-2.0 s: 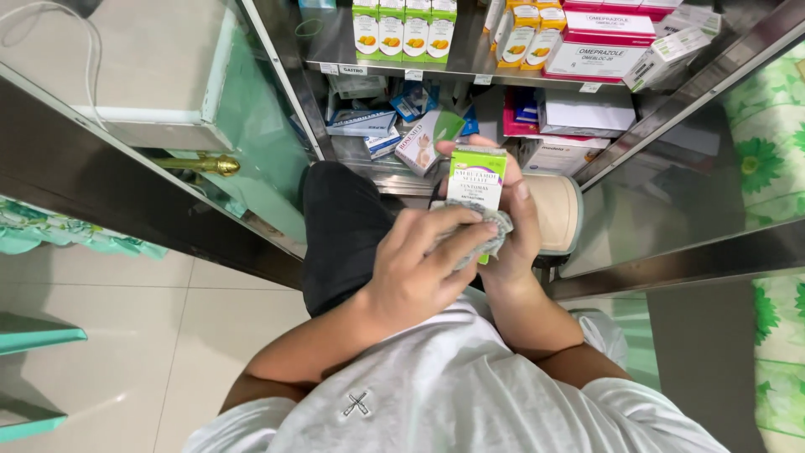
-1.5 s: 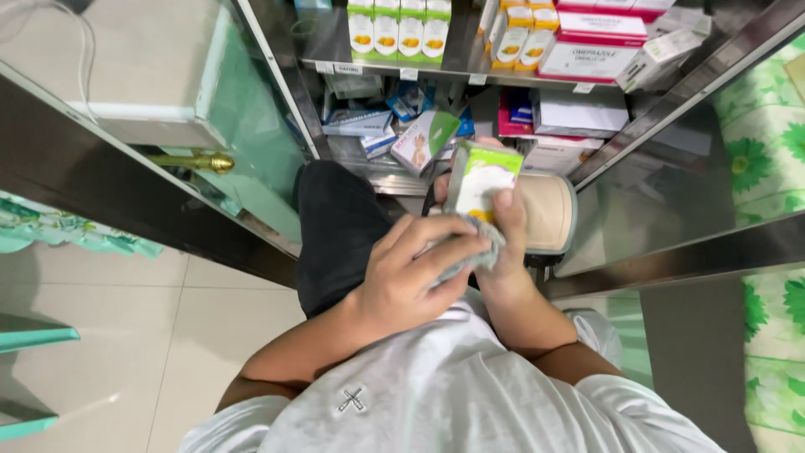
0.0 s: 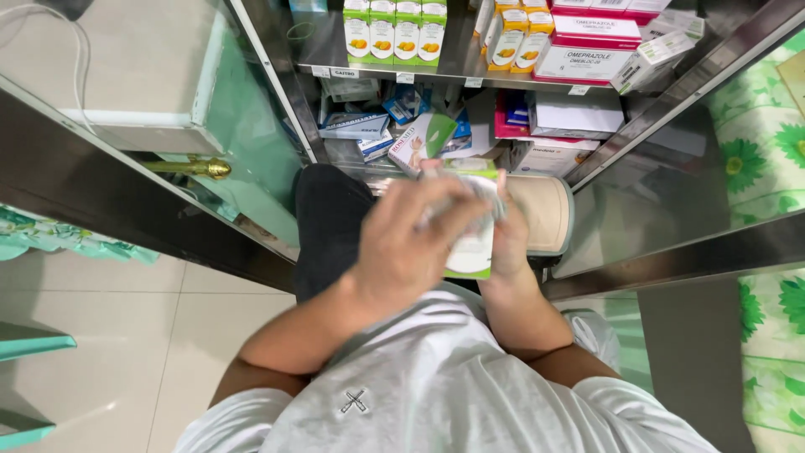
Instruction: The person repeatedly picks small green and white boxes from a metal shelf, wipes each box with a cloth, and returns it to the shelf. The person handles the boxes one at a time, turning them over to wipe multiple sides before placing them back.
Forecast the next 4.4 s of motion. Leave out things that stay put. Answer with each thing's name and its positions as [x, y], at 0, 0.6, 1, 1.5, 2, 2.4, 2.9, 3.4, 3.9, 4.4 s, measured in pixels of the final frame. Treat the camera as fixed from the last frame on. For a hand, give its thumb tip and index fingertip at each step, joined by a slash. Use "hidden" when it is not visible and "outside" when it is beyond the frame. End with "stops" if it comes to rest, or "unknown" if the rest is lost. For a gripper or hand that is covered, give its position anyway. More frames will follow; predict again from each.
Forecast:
small green and white medicine box: [472, 224] [475, 207] [459, 211] [466, 213] [477, 210] [458, 232] [484, 198] [476, 205] [447, 234] [425, 208]
crumpled gray cloth: [475, 205] [485, 245] [471, 240] [474, 248] [476, 250] [428, 223] [479, 216] [437, 220] [450, 208] [415, 183]
left hand: [469, 214]/[498, 198] [484, 258]/[496, 237] [476, 252]/[486, 237] [482, 261]/[490, 243] [482, 261]/[485, 242] [447, 251]/[443, 213] [473, 236]/[497, 214] [435, 248]/[460, 221] [449, 223]/[465, 205] [423, 191]/[424, 173]
right hand: [508, 171]/[449, 160] [522, 167]/[451, 153] [503, 172]/[433, 152] [511, 175]/[432, 160] [528, 190]/[456, 155] [418, 271]/[451, 184] [438, 236]/[474, 180] [422, 239]/[471, 153] [487, 177]/[412, 149] [452, 172]/[396, 155]

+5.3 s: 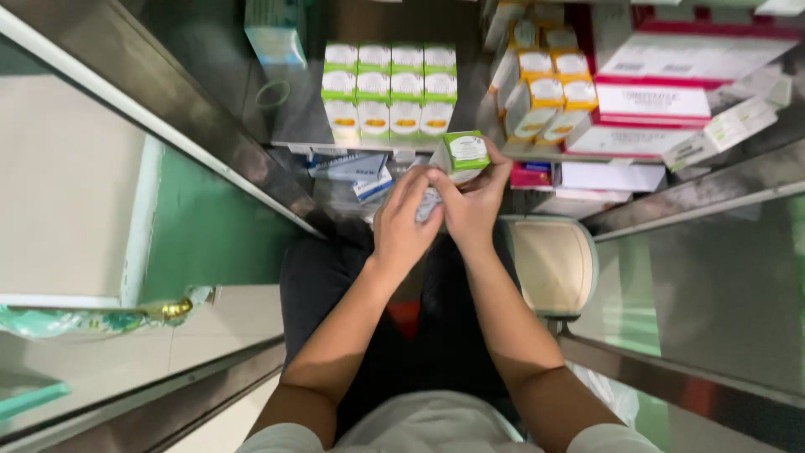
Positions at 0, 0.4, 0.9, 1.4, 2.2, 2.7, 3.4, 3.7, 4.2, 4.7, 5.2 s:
small green and white medicine box: [460, 156] [444, 130] [442, 125] [442, 116] stops
small green and white medicine box: hidden hidden hidden hidden hidden outside outside outside outside [588, 401] outside
crumpled gray cloth: [424, 205] [418, 174] [418, 168] [415, 174] [432, 191] outside outside outside outside [482, 384] outside
left hand: [443, 200]/[433, 170] [434, 161]/[426, 135] [429, 165]/[425, 137] [423, 170]/[421, 150] [445, 188]/[439, 167] outside outside outside outside [471, 362]/[473, 338] outside
right hand: [424, 173]/[480, 149] [425, 144]/[458, 122] [434, 143]/[456, 117] [435, 133]/[457, 106] [524, 170]/[557, 125] outside outside outside outside [627, 390]/[613, 319] outside/[379, 429]

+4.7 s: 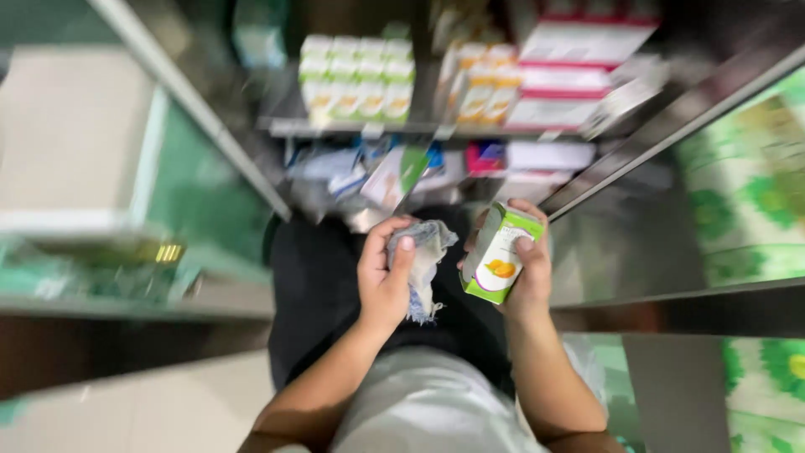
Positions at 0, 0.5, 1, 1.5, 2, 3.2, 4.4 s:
small green and white medicine box: [502, 254] [344, 362] [265, 413] [302, 400] [354, 377] [395, 353] [389, 363]
crumpled gray cloth: [424, 260] [318, 366] [236, 441] [277, 394] [334, 369] [381, 409] [356, 367]
left hand: [413, 241]/[414, 224] [332, 387]/[324, 367] outside [308, 390]/[296, 381] [349, 367]/[347, 356] [396, 428]/[407, 421] [370, 371]/[378, 369]
right hand: [526, 236]/[517, 200] [355, 346]/[339, 285] [274, 383]/[249, 342] [324, 373]/[290, 320] [378, 355]/[349, 296] [429, 320]/[374, 285] [420, 333]/[379, 290]

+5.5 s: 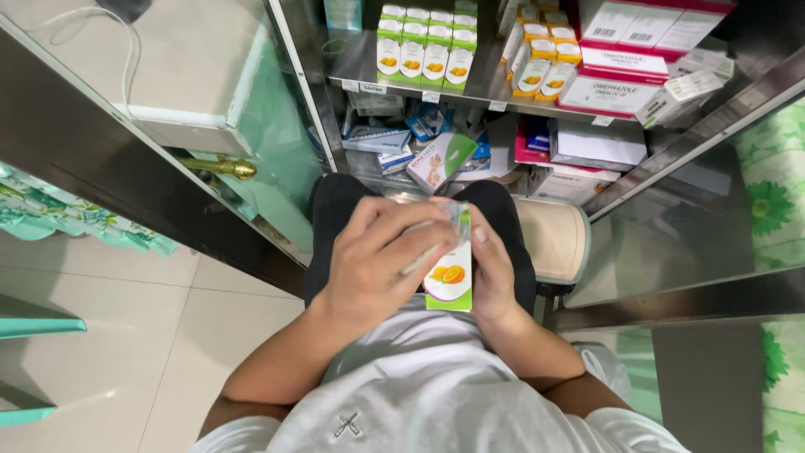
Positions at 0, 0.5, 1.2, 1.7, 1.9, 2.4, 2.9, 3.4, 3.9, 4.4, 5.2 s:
small green and white medicine box: [449, 259] [455, 245] [463, 233] [464, 236] [465, 241] [471, 240] [466, 245] [462, 248] [473, 245] [483, 229] [475, 236]
crumpled gray cloth: [438, 232] [436, 230] [468, 248] [471, 251] [454, 244] [461, 232] [447, 222] [448, 232] [456, 233] [460, 280] [473, 238]
left hand: [447, 241]/[462, 232] [446, 240]/[456, 234] [470, 260]/[481, 259] [475, 264]/[489, 263] [449, 248]/[463, 249] [463, 242]/[477, 241] [454, 232]/[463, 229] [446, 248]/[464, 243] [465, 240]/[481, 238] [474, 286]/[484, 285] [473, 251]/[493, 255]
right hand: [479, 232]/[442, 197] [488, 219]/[461, 187] [502, 202]/[459, 184] [520, 220]/[455, 185] [526, 226]/[463, 185] [526, 225]/[489, 183] [520, 225]/[489, 190] [516, 231]/[479, 192] [530, 229]/[497, 179] [550, 215]/[503, 173] [536, 221]/[494, 180]

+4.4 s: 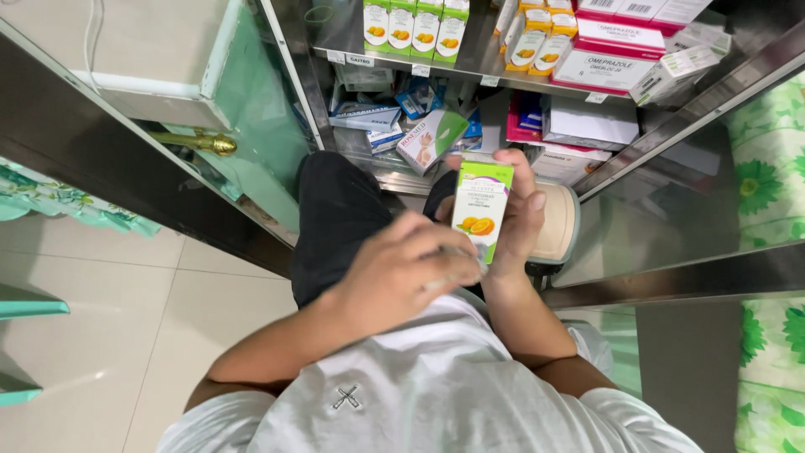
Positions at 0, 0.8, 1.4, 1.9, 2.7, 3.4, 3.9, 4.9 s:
small green and white medicine box: [479, 211] [470, 218] [465, 216] [466, 223] [479, 216] [479, 214] [477, 211] [484, 206]
crumpled gray cloth: [455, 264] [470, 221] [475, 242] [463, 235] [474, 213] [484, 254] [486, 253] [491, 242]
left hand: [470, 270]/[480, 270] [469, 234]/[490, 239] [475, 253]/[486, 254] [460, 245]/[476, 244] [481, 223]/[492, 223] [485, 267]/[495, 267] [490, 264]/[499, 261] [494, 261]/[507, 258]
right hand: [548, 197]/[500, 153] [534, 203]/[491, 160] [523, 202]/[479, 159] [497, 184]/[434, 172] [537, 209]/[503, 149] [534, 201]/[506, 155] [529, 200]/[503, 154] [535, 203]/[513, 155]

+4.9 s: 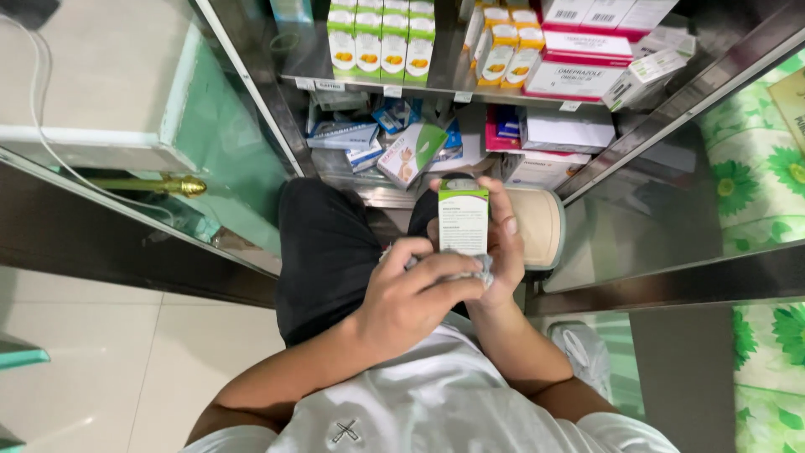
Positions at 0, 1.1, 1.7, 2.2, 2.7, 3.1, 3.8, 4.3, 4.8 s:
small green and white medicine box: [463, 229] [450, 253] [472, 235] [469, 237] [463, 243] [459, 227] [463, 234] [438, 238] [433, 231]
crumpled gray cloth: [470, 268] [435, 241] [472, 276] [471, 278] [461, 253] [412, 242] [459, 272] [417, 243] [407, 220]
left hand: [475, 287]/[488, 283] [442, 252]/[459, 248] [479, 297]/[487, 289] [474, 296]/[489, 292] [467, 265]/[480, 261] [425, 256]/[423, 246] [462, 284]/[474, 284] [415, 264]/[434, 260] [414, 225]/[424, 220]
right hand: [513, 223]/[487, 177] [476, 222]/[441, 185] [511, 217]/[471, 215] [507, 216]/[471, 218] [501, 229]/[467, 220] [410, 260]/[464, 199] [437, 244]/[465, 213] [403, 258]/[439, 210] [406, 255]/[433, 207]

